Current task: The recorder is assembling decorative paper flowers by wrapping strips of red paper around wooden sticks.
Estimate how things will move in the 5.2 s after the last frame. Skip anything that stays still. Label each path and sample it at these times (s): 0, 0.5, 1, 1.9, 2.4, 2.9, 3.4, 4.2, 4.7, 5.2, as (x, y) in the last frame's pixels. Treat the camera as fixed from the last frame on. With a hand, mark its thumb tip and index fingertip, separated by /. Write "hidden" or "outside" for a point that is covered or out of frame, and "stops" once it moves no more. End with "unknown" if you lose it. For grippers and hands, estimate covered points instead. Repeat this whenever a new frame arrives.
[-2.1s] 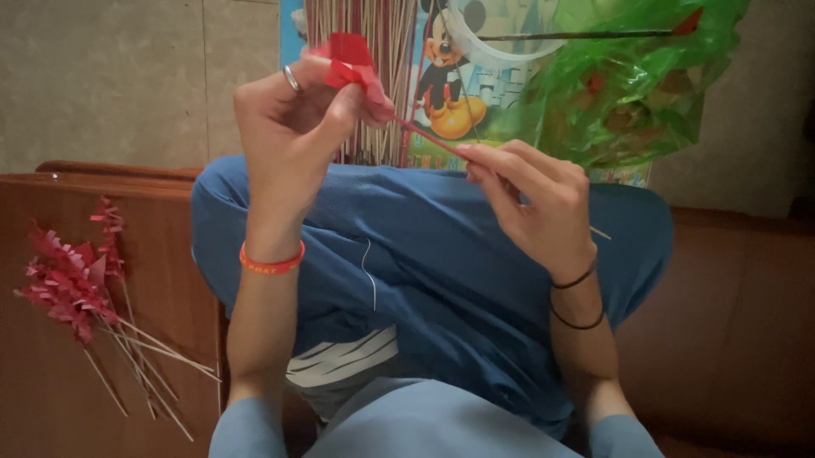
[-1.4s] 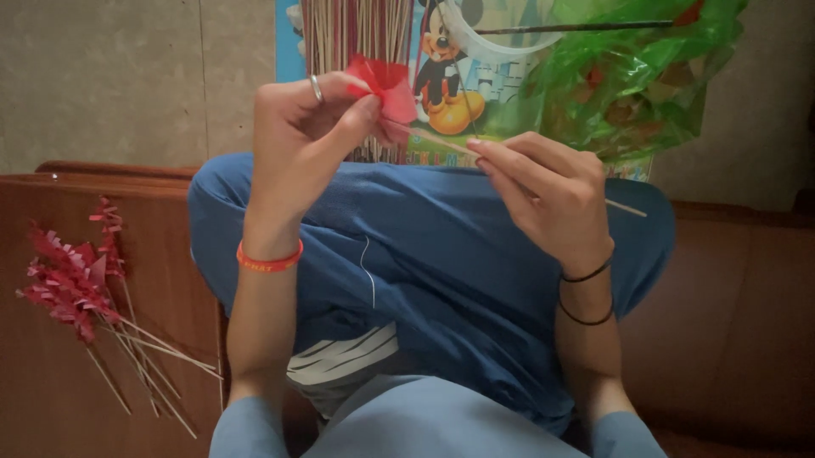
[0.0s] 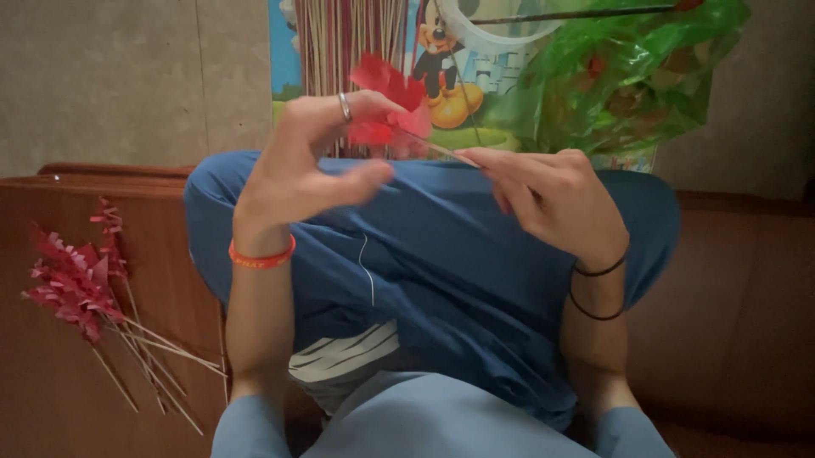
thin red-tinted wooden stick: (509, 177) (515, 188) (533, 182) (526, 180) (543, 172) (556, 132) (530, 169) (513, 135) (537, 110) (587, 69)
fringed red paper strip: (388, 104) (399, 101) (401, 132) (417, 139) (451, 125) (255, 202) (204, 365) hidden hidden (234, 382)
left hand: (390, 168)/(406, 116) (408, 149)/(403, 123) (424, 164)/(428, 140) (427, 162)/(425, 149) (458, 149)/(475, 138) (240, 198)/(248, 188) (198, 358)/(196, 349) outside unknown
right hand: (493, 170)/(461, 147) (494, 173)/(461, 153) (482, 185)/(469, 145) (445, 166)/(448, 145) (489, 141)/(494, 119) (532, 108)/(532, 101) (478, 128)/(477, 118) (513, 126)/(485, 114) (536, 123)/(544, 77) (562, 107)/(558, 73)

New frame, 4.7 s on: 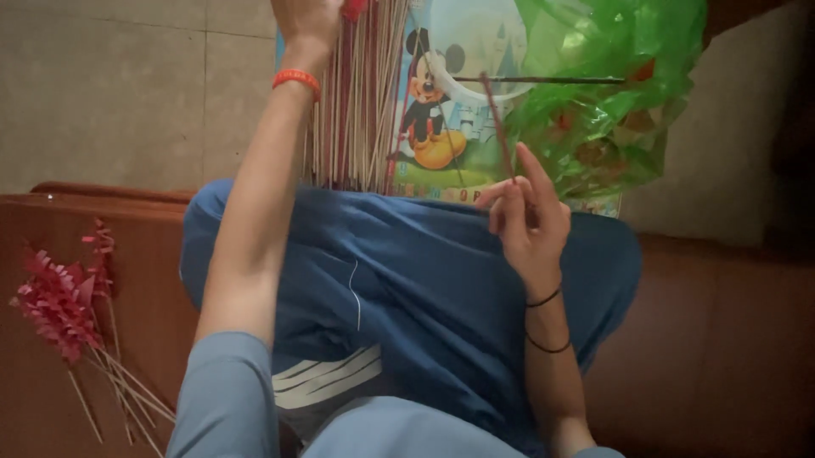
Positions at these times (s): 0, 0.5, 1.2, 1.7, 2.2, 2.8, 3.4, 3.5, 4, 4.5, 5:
thin red-tinted wooden stick: (511, 172) (551, 144) (426, 119) (475, 96) (478, 117) (479, 120) (499, 170) (518, 157) (564, 186) (551, 140) (531, 82)
fringed red paper strip: hidden hidden (341, 104) (398, 101) (427, 145) (421, 142) (415, 134) (403, 123) (377, 100) stops
right hand: (510, 184)/(517, 144) (531, 173)/(526, 146) (391, 151)/(396, 105) (449, 103)/(440, 92) (445, 132)/(446, 122) (438, 146)/(437, 116) (469, 128)/(458, 109) (501, 120)/(488, 96) (522, 121)/(485, 125) (508, 84)/(489, 88) (498, 44)/(482, 51)

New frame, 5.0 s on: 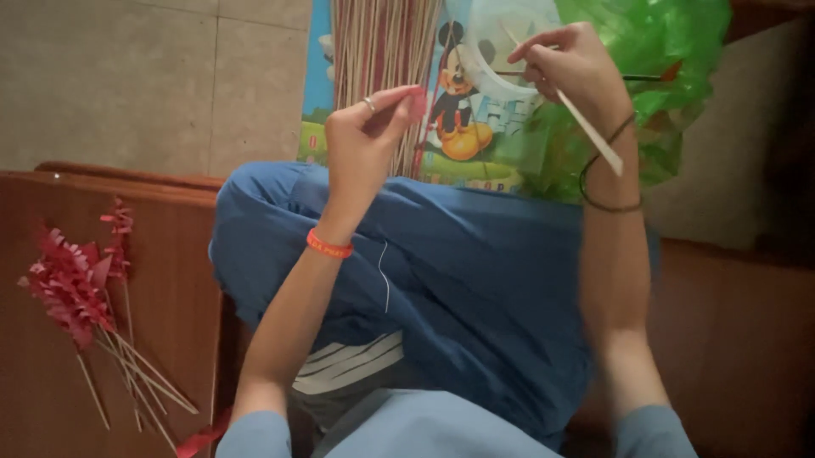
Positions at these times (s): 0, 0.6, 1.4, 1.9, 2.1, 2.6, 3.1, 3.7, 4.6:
thin red-tinted wooden stick: (558, 92) (514, 184) (490, 181) (489, 183) (488, 185) (489, 195) (499, 200) (496, 167) (486, 157)
fringed red paper strip: (416, 106) (418, 114) (464, 92) (466, 108) (467, 109) (468, 114) (449, 119) (418, 111) (429, 151)
left hand: (410, 102)/(418, 86) (408, 105)/(417, 93) (448, 76)/(462, 63) (447, 105)/(459, 85) (446, 110)/(459, 87) (453, 120)/(462, 98) (454, 125)/(459, 103) (436, 114)/(443, 93) (412, 100)/(416, 77)
right hand: (529, 54)/(513, 60) (509, 157)/(493, 148) (490, 191)/(497, 154) (484, 199)/(486, 165) (483, 200)/(486, 168) (483, 206)/(486, 175) (490, 198)/(488, 171) (410, 200)/(443, 129) (394, 176)/(412, 152)

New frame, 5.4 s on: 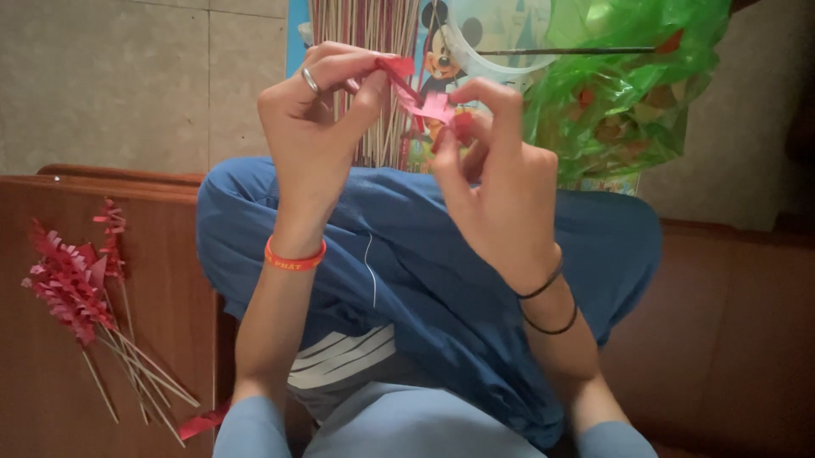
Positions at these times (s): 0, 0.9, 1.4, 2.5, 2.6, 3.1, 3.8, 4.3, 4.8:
thin red-tinted wooden stick: (461, 142) (464, 146) (465, 148) (428, 140) (426, 136) (432, 124) (445, 141) stops
fringed red paper strip: (428, 104) (431, 98) (435, 95) (383, 89) (380, 86) (385, 88) (387, 81) (395, 81) (393, 72)
left hand: (380, 81)/(383, 62) (383, 86)/(387, 67) (395, 106)/(400, 90) (344, 69)/(338, 59) (339, 69)/(333, 53) (339, 69)/(343, 53) (347, 73)/(353, 54) (356, 81)/(359, 58) (356, 80)/(361, 60)
right hand: (447, 133)/(466, 91) (465, 88)/(469, 97) (460, 84)/(464, 82) (466, 173)/(453, 190) (466, 170)/(450, 174) (481, 161)/(473, 155) (471, 163)/(481, 128) (411, 111)/(416, 93) (438, 121)/(438, 102)

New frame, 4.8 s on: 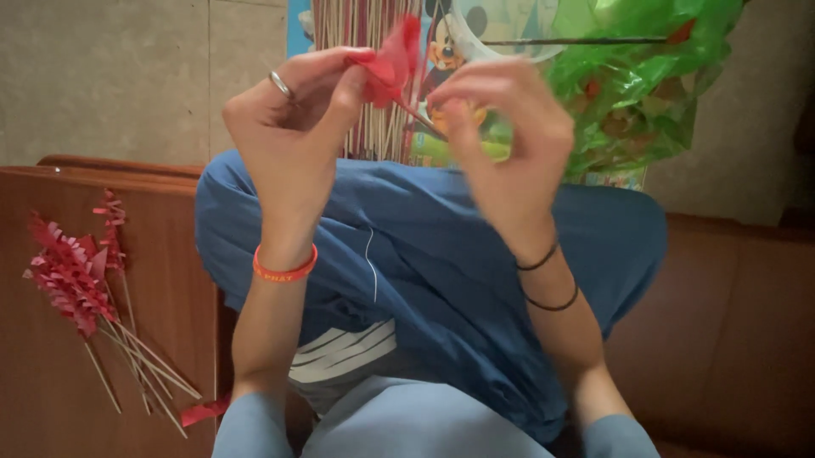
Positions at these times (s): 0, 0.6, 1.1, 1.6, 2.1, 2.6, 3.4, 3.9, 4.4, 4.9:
thin red-tinted wooden stick: (443, 136) (457, 137) (454, 148) (452, 142) (454, 153) (460, 169) (520, 161) (476, 173) (470, 170) (498, 167)
fringed red paper strip: (392, 64) (387, 64) (401, 65) (370, 66) (384, 80) (393, 89) (362, 88) (376, 95) (398, 98) (408, 103)
left hand: (355, 72)/(359, 51) (372, 90)/(372, 68) (379, 94)/(369, 69) (377, 100)/(365, 71) (378, 107)/(374, 55) (388, 128)/(367, 94) (379, 130)/(378, 117) (395, 131)/(395, 116) (409, 143)/(409, 121) (444, 175)/(435, 153)
right hand: (438, 115)/(439, 95) (407, 93)/(427, 91) (432, 103)/(427, 49) (449, 141)/(428, 170) (454, 150)/(434, 188) (462, 162)/(451, 214) (507, 160)/(485, 163) (472, 175)/(455, 183) (452, 163)/(450, 140) (456, 146)/(453, 151)

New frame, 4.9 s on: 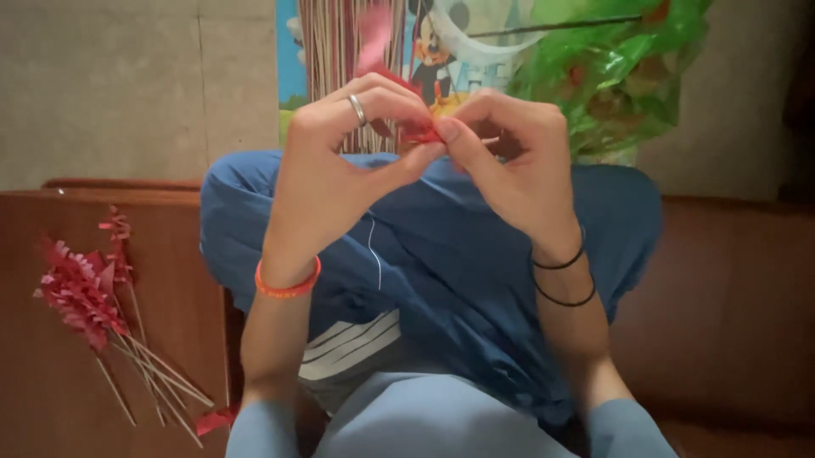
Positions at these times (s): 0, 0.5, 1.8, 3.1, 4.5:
thin red-tinted wooden stick: (486, 141) hidden (465, 236) (467, 255) (458, 246)
fringed red paper strip: (397, 84) (415, 112) (419, 121) (394, 156) (439, 184)
left hand: (435, 151)/(425, 129) (456, 171)/(433, 156) (421, 186)/(418, 178) (414, 213)/(418, 194) (402, 194)/(409, 180)
right hand: (446, 124)/(443, 130) (471, 138)/(464, 151) (471, 230)/(453, 208) (436, 165)/(414, 153) (466, 214)/(445, 161)

